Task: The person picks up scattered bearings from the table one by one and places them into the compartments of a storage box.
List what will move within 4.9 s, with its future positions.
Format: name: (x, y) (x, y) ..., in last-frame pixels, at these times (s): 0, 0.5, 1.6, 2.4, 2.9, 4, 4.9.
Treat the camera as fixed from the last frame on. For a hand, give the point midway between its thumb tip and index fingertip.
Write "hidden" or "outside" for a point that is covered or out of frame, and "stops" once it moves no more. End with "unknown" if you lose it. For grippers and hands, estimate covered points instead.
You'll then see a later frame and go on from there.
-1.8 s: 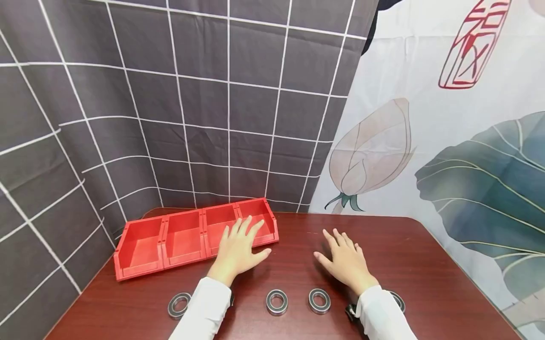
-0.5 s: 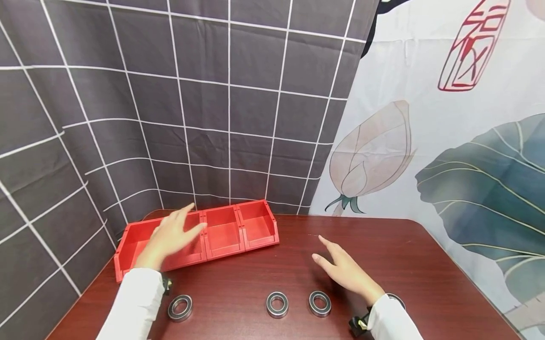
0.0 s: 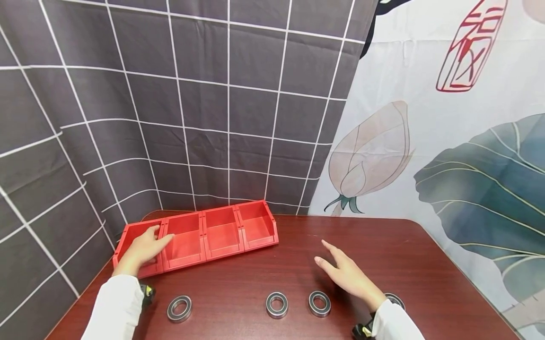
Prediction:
red four-compartment storage box: (201, 238) (205, 238) (228, 235) (249, 232) (264, 232) (282, 231) (293, 231)
left hand: (165, 231) (170, 236) (195, 232) (217, 229) (234, 225) (254, 224) (262, 223)
right hand: (322, 250) (328, 253) (341, 263) (340, 265) (336, 263) (350, 272) (360, 279)

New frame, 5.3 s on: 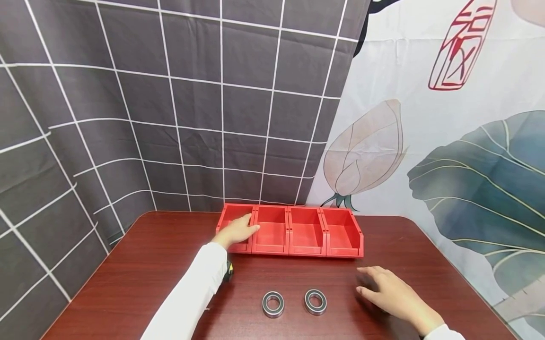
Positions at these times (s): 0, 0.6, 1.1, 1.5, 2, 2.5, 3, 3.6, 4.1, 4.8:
steel ball bearing with black seal: hidden (387, 299) (387, 299) (387, 300) (386, 299) (378, 284) (370, 267) (361, 249) (355, 235) (345, 227)
right hand: (362, 283) (372, 298) (376, 305) (380, 304) (380, 304) (372, 286) (366, 267) (358, 249) (352, 235) (343, 228)

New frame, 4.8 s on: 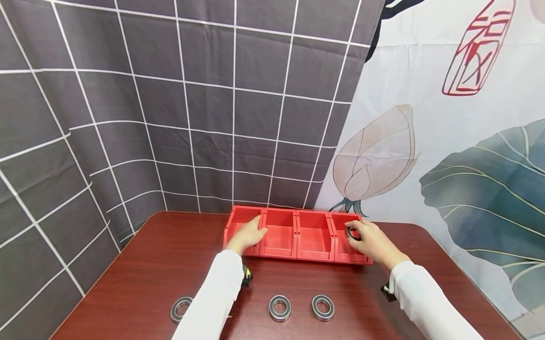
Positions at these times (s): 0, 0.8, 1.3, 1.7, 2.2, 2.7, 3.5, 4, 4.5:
steel ball bearing with black seal: (354, 232) (343, 232) (341, 234) (342, 235) (342, 237) stops
right hand: (352, 233) (341, 235) (339, 239) (339, 239) (340, 240) (340, 239) (343, 235) (338, 241) (328, 263)

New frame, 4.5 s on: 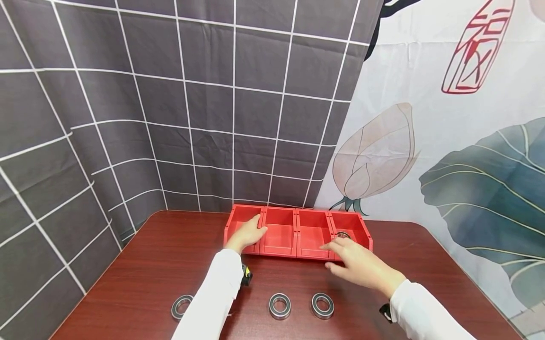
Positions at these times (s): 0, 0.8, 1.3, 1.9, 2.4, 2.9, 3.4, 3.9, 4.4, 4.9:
steel ball bearing with black seal: (322, 305) (322, 305) (322, 304) (322, 304) (322, 305) (322, 305) (321, 296) (321, 276) (321, 256) (315, 239)
right hand: (328, 261) (320, 301) (317, 311) (318, 314) (317, 315) (316, 315) (317, 301) (317, 281) (317, 260) (312, 242)

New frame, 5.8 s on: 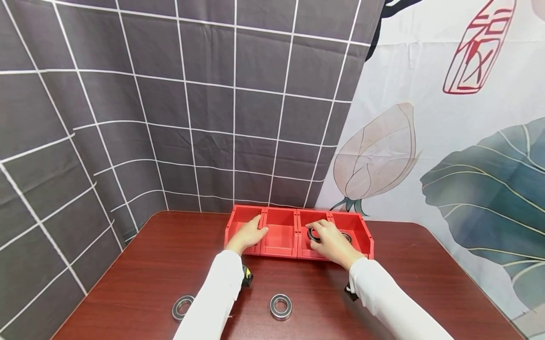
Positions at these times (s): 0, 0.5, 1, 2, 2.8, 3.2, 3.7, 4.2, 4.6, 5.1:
right hand: (312, 236) (308, 235) (307, 231) (305, 234) (305, 235) (305, 234) (305, 234) (307, 230) (312, 223) (323, 218)

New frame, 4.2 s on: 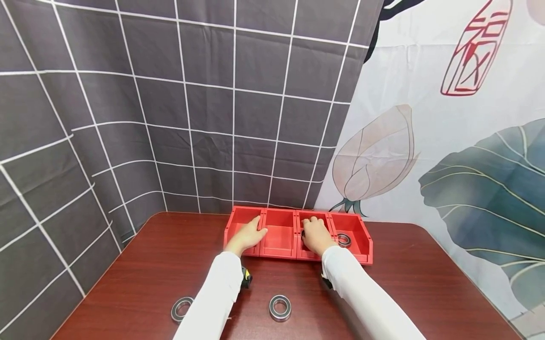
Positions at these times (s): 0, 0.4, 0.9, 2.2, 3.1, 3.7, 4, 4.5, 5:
right hand: (306, 231) (311, 224) (322, 219) (334, 223) stops

